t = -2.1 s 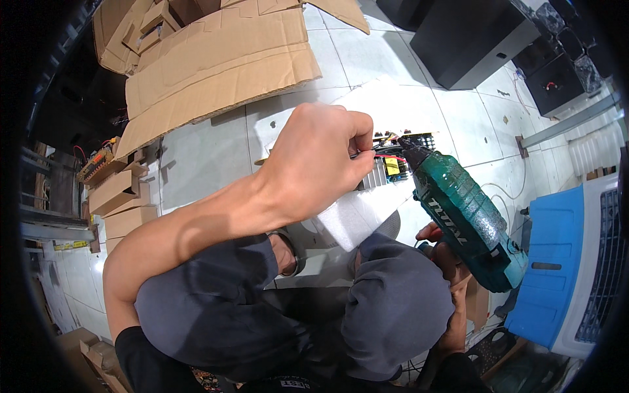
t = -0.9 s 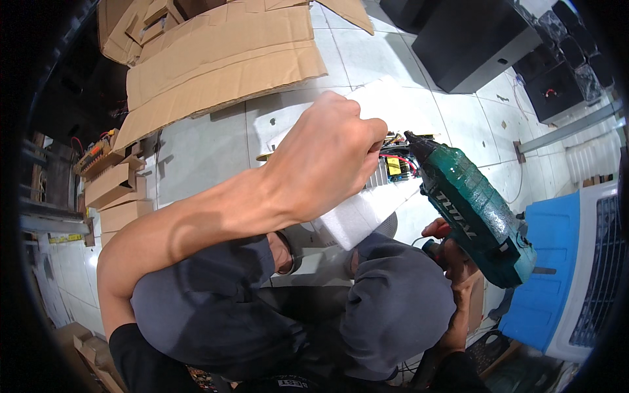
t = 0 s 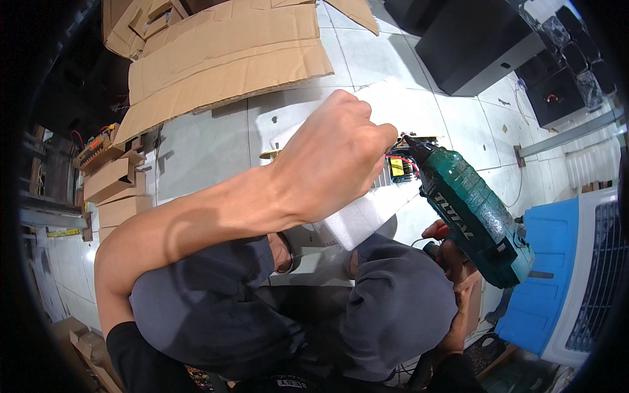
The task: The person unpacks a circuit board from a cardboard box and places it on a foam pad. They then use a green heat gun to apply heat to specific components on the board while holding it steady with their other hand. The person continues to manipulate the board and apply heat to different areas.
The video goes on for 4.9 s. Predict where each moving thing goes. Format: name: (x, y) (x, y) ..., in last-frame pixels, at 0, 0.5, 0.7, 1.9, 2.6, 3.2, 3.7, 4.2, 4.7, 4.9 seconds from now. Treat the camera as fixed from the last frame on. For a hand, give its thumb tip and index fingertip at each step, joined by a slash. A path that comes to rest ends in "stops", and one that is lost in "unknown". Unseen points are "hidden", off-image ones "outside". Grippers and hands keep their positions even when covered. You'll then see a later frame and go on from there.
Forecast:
green hot glue gun: (472, 213) (474, 216) (476, 217) (477, 222) (473, 220) (472, 223) (465, 215) (502, 264) (478, 292) (477, 288)
black cable with white connector: (401, 140) (401, 138) (399, 139) (398, 138) (397, 137) (402, 133) (382, 138) (331, 84) (309, 79) (309, 77)
left hand: (375, 154)/(371, 152) (376, 154)/(370, 154) (379, 152)/(372, 152) (382, 151)/(369, 148) (384, 152)/(371, 149) (387, 149)/(375, 147) (372, 139)/(362, 142) (327, 96)/(320, 103) (303, 91)/(296, 99) (302, 91)/(294, 98)
right hand: (443, 240)/(434, 226) (446, 242)/(437, 225) (448, 242)/(437, 228) (446, 244)/(436, 229) (444, 243)/(436, 226) (439, 246)/(434, 226) (445, 241)/(443, 224) (505, 267)/(486, 259) (481, 294)/(472, 290) (481, 290)/(471, 289)

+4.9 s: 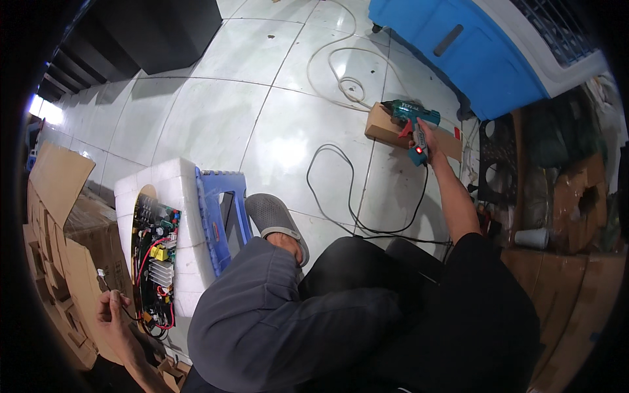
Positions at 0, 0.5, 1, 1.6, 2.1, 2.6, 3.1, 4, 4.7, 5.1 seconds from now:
green hot glue gun: (414, 120) (410, 122) (401, 131) hidden hidden hidden hidden hidden hidden hidden
black cable with white connector: (105, 283) (108, 286) (116, 270) (124, 269) (124, 263) (116, 267) (115, 281) stops
left hand: (112, 294)/(118, 295) (116, 298)/(119, 298) (125, 287)/(127, 282) (130, 285)/(138, 286) (131, 281)/(139, 284) (127, 287)/(129, 284) (125, 300)/(127, 296) stops
right hand: (418, 118)/(411, 128) (408, 125)/(416, 127) (382, 103)/(401, 110) (166, 284)/(154, 262) (257, 377)/(256, 371) (242, 338)/(238, 334) (245, 326)/(241, 319) (141, 203)/(145, 198) (176, 202)/(164, 206) (176, 203)/(161, 208)

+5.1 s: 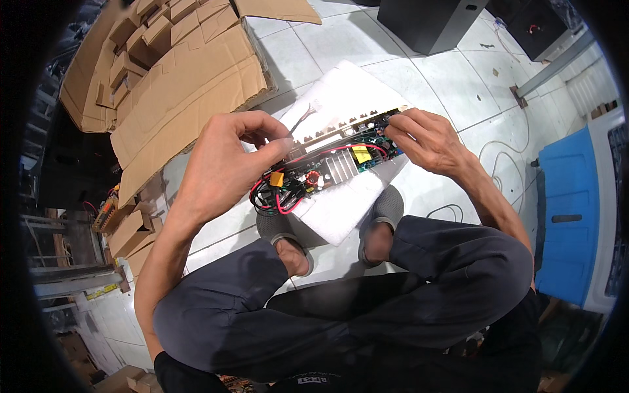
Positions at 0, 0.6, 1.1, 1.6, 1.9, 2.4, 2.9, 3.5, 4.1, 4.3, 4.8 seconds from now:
black cable with white connector: (299, 121) (300, 121) (300, 120) (300, 119) (303, 123) (304, 121) (303, 121) (302, 121) (304, 120) (304, 120) (314, 127)
right hand: (396, 140)/(388, 129) (406, 120)/(408, 112) (432, 144)/(437, 139) (412, 145)/(413, 139) (392, 140)/(396, 136) (391, 136)/(396, 132) (389, 136)/(395, 132) (393, 134)/(398, 129) (387, 139)/(392, 132) (392, 136)/(395, 133) (391, 137)/(397, 139)

